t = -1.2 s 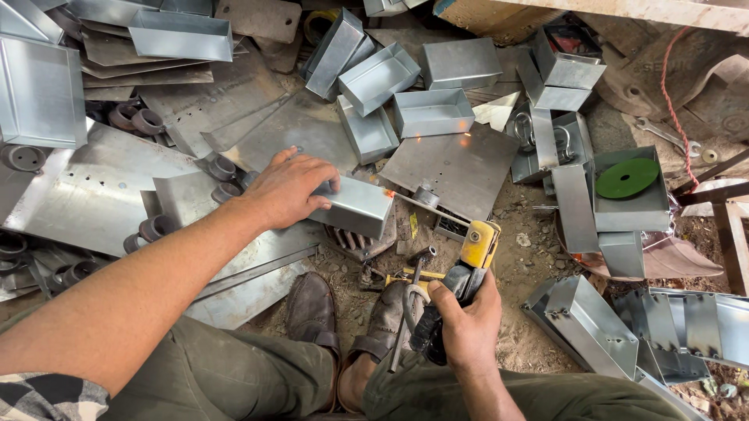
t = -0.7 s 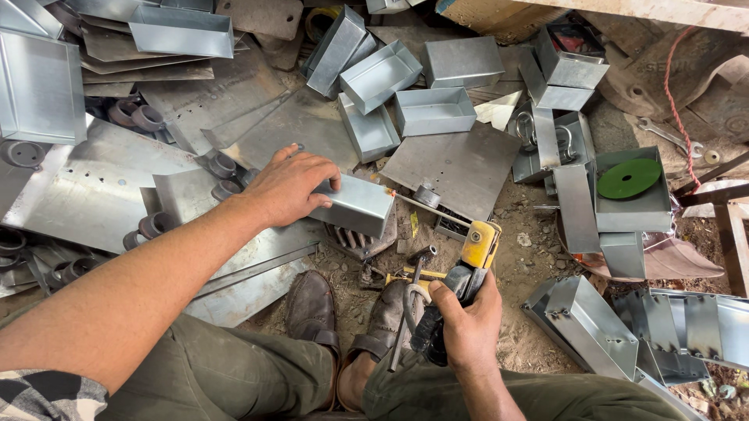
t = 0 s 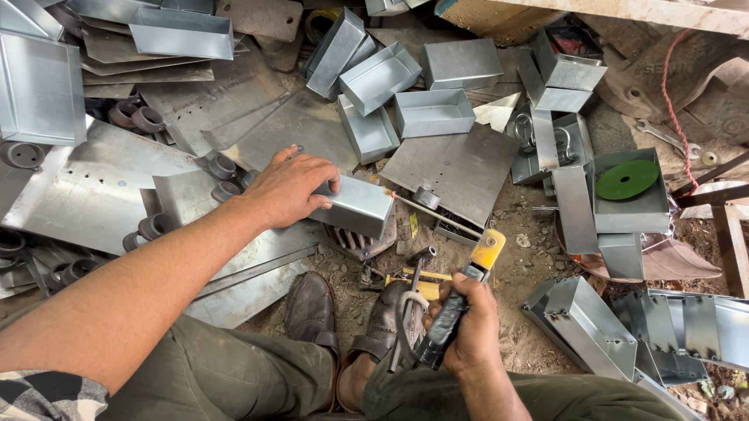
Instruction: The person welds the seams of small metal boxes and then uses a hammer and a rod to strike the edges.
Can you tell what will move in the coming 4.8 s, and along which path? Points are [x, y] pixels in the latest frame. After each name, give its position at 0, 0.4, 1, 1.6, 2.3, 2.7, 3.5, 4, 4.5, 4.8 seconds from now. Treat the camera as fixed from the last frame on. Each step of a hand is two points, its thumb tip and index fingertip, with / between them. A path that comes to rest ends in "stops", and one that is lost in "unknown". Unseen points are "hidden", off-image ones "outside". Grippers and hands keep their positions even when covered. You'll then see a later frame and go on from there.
yellow and black electrode holder with welding rod: [465, 287] [468, 278] [462, 279] [464, 280] [468, 279] [465, 278] [480, 277] [470, 279] [467, 279] [500, 279]
left hand: [330, 209]/[329, 195] [328, 208]/[328, 192] [329, 209]/[328, 195] [328, 207]/[326, 196] [327, 209]/[327, 196] [327, 209]/[326, 196] [327, 207]/[329, 192] [331, 209]/[328, 198] [331, 206]/[335, 188] [332, 207]/[337, 181]
right hand: [449, 281]/[456, 277] [437, 288]/[462, 275] [435, 287]/[454, 271] [436, 288]/[454, 271] [443, 284]/[459, 275] [438, 284]/[452, 274] [458, 281]/[475, 273] [444, 285]/[458, 272] [442, 286]/[455, 272] [469, 283]/[490, 274]

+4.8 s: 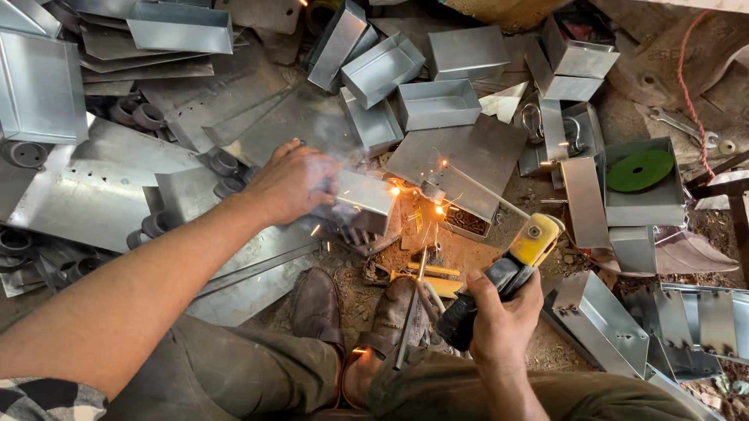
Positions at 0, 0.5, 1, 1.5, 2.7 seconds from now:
yellow and black electrode holder with welding rod: [503, 272] [480, 275] [473, 282] [469, 278] [467, 277]
left hand: [331, 204]/[336, 177] [328, 206]/[325, 191] [329, 206]/[326, 192] [330, 202]/[329, 191] [308, 142]/[305, 117]
right hand: [471, 277]/[493, 268] [455, 280]/[473, 268] [445, 289]/[461, 278] [442, 283]/[457, 274] [438, 283]/[452, 272]

